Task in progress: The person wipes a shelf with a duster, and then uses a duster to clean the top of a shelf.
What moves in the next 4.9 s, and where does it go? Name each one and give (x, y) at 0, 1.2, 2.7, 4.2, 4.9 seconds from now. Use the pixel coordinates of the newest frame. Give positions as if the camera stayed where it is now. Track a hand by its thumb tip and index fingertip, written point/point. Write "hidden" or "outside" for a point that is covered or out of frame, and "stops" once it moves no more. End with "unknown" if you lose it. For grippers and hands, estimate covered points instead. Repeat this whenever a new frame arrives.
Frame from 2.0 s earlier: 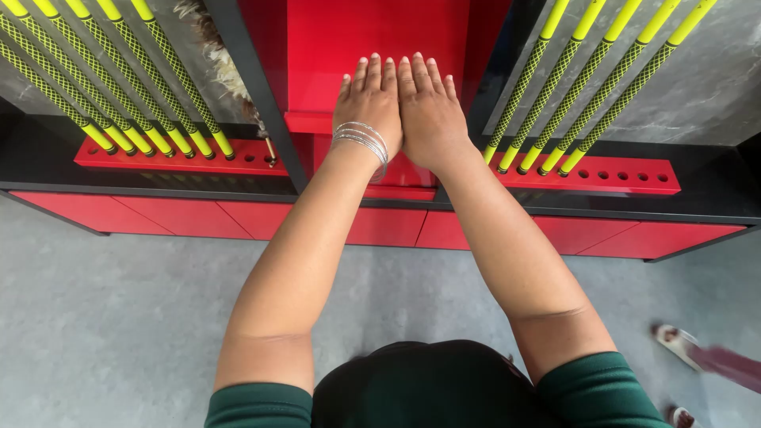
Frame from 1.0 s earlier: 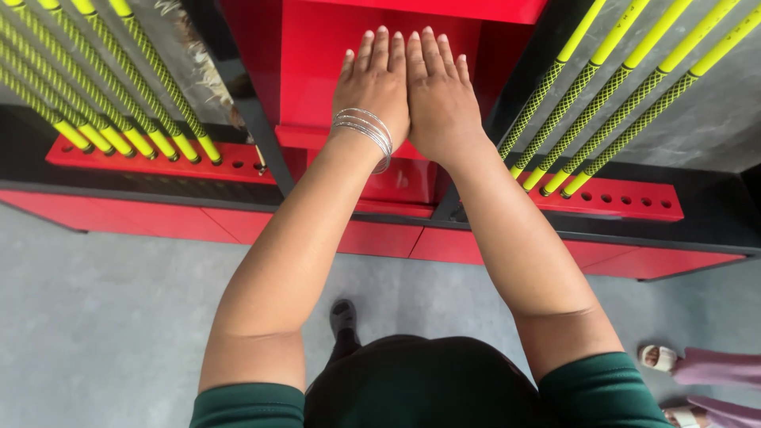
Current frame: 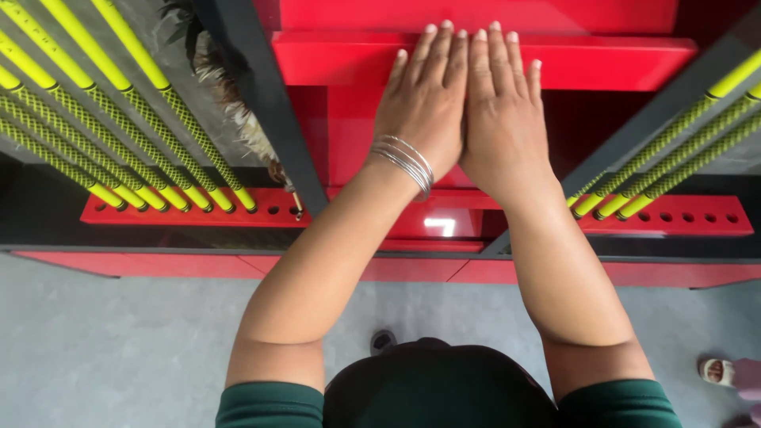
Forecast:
feather duster with wooden handle: (235, 109) (235, 109) (246, 191) (493, 195) (676, 66)
left hand: (448, 96)/(458, 31) (270, 316)/(257, 298) (245, 240)/(243, 217) (442, 266)/(426, 216) (362, 358)/(346, 341)
right hand: (473, 108)/(484, 32) (273, 241)/(266, 199) (264, 233)/(274, 203) (485, 291)/(490, 266) (591, 210)/(638, 168)

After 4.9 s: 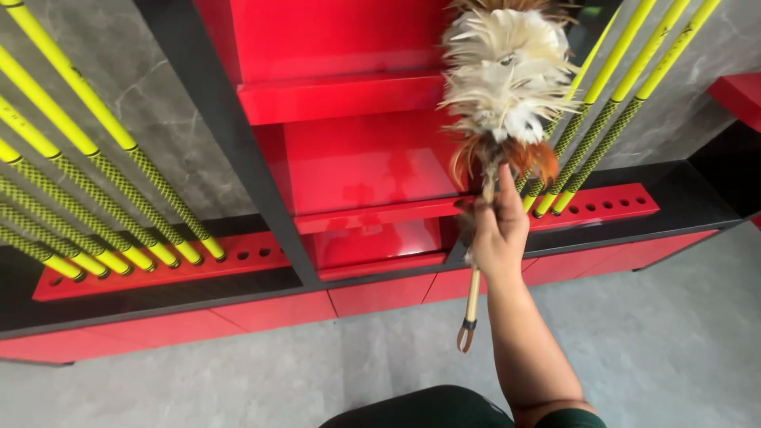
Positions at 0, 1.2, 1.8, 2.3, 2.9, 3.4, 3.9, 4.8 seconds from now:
feather duster with wooden handle: (505, 93) (445, 89) (420, 60) (322, 75) (434, 73) (362, 72) (464, 71) (483, 49)
left hand: (334, 401)/(317, 389) (400, 164)/(361, 122) (425, 148)/(404, 123) (372, 187)/(346, 160) (433, 181)/(412, 155) (383, 200)/(371, 168) (446, 173)/(439, 151) (480, 147)/(465, 117)
right hand: (481, 202)/(502, 165) (438, 167)/(456, 119) (412, 134)/(433, 90) (356, 171)/(358, 127) (420, 164)/(434, 129) (379, 173)/(384, 134) (443, 154)/(459, 126) (469, 127)/(482, 100)

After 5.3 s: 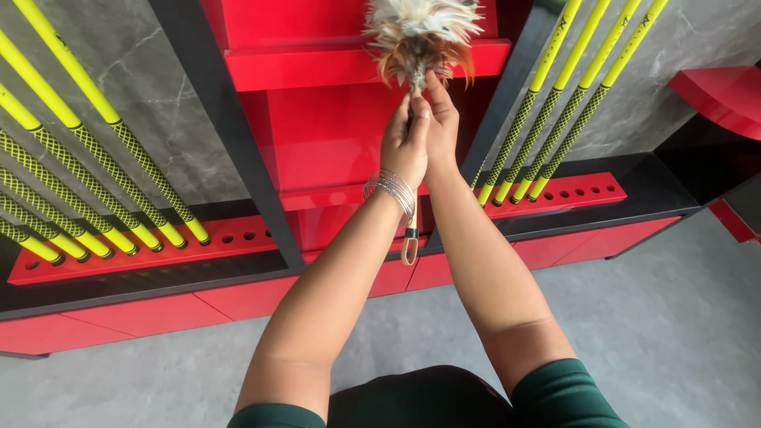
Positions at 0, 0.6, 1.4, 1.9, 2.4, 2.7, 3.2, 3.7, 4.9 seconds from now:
feather duster with wooden handle: (422, 29) (311, 49) (457, 42) (340, 55) (425, 42) (418, 36) (304, 64) (275, 85) (262, 117)
left hand: (425, 110)/(415, 89) (351, 145)/(336, 125) (447, 144)/(429, 114) (373, 153)/(356, 133) (427, 163)/(402, 129) (415, 134)/(400, 109) (353, 189)/(349, 165) (355, 222)/(323, 189) (325, 275)/(299, 237)
right hand: (416, 98)/(425, 72) (337, 128)/(338, 101) (434, 119)/(448, 96) (357, 138)/(361, 108) (409, 130)/(422, 100) (402, 112)/(414, 83) (337, 146)/(344, 111) (315, 166)/(312, 129) (282, 198)/(277, 167)

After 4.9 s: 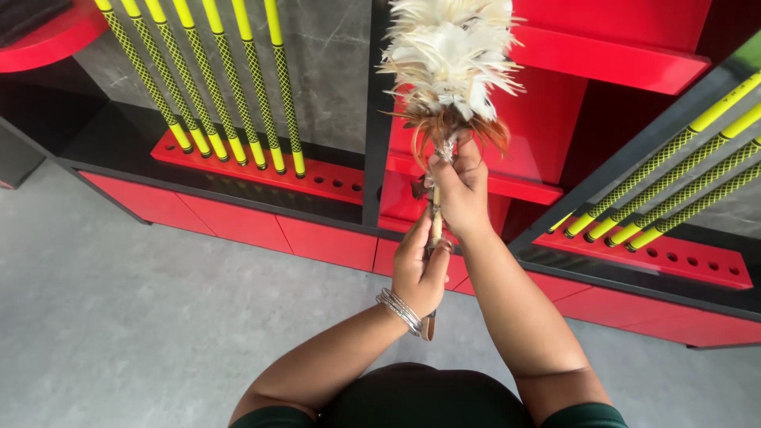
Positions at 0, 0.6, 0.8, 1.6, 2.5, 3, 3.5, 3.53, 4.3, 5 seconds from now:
feather duster with wooden handle: (449, 74) (468, 45) (460, 27) (495, 22) (446, 20) (511, 24) (469, 29) (477, 31) (488, 23) (559, 29)
left hand: (444, 245)/(434, 200) (422, 240)/(414, 194) (421, 218)/(416, 169) (435, 221)/(431, 178) (381, 240)/(388, 219) (435, 208)/(442, 170) (447, 215)/(447, 174) (450, 214)/(450, 173) (479, 222)/(477, 181) (529, 248)/(533, 200)
right hand: (434, 158)/(439, 126) (445, 118)/(461, 88) (442, 55)/(462, 16) (463, 84)/(480, 51) (431, 86)/(449, 46) (476, 85)/(512, 54) (456, 91)/(475, 63) (462, 93)/(483, 64) (483, 112)/(496, 81) (541, 122)/(559, 88)

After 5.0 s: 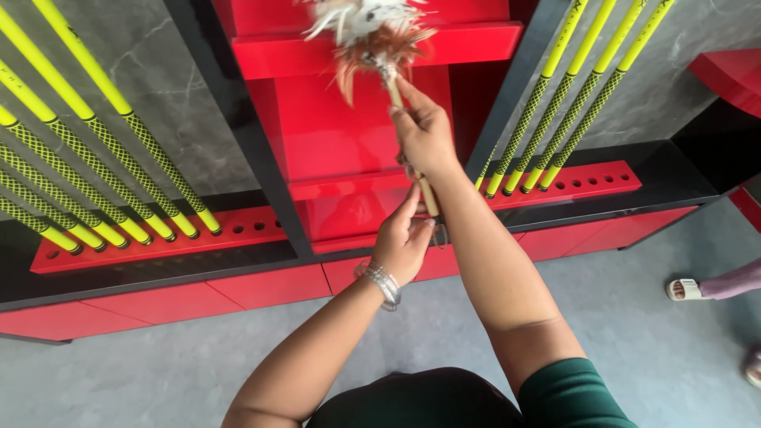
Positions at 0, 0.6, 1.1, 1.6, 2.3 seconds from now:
feather duster with wooden handle: (373, 26) (440, 17) (545, 6) outside outside
left hand: (430, 222)/(417, 179) (491, 218)/(474, 175) (534, 210)/(529, 165) (567, 202)/(563, 152) (536, 261)/(538, 213)
right hand: (394, 109)/(397, 75) (456, 107)/(460, 76) (529, 87)/(543, 54) (566, 64)/(582, 29) (549, 138)/(570, 100)

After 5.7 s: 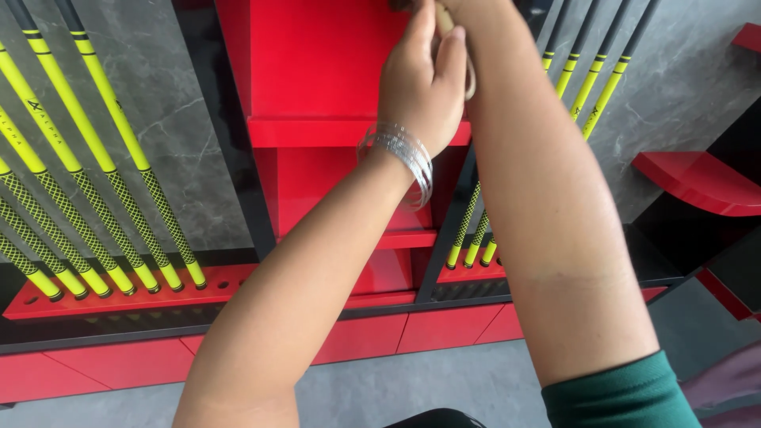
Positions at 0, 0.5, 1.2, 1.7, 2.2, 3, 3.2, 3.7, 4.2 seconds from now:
feather duster with wooden handle: (445, 19) (397, 21) (344, 85) (299, 47) (256, 101) (264, 211) (283, 176) (318, 162) (287, 139)
left hand: (458, 30)/outside (402, 32)/outside (353, 113)/(337, 64) (334, 163)/(311, 111) (307, 309)/(287, 267) (325, 401)/(302, 369) (337, 370)/(316, 338) (356, 338)/(332, 300) (329, 351)/(316, 315)

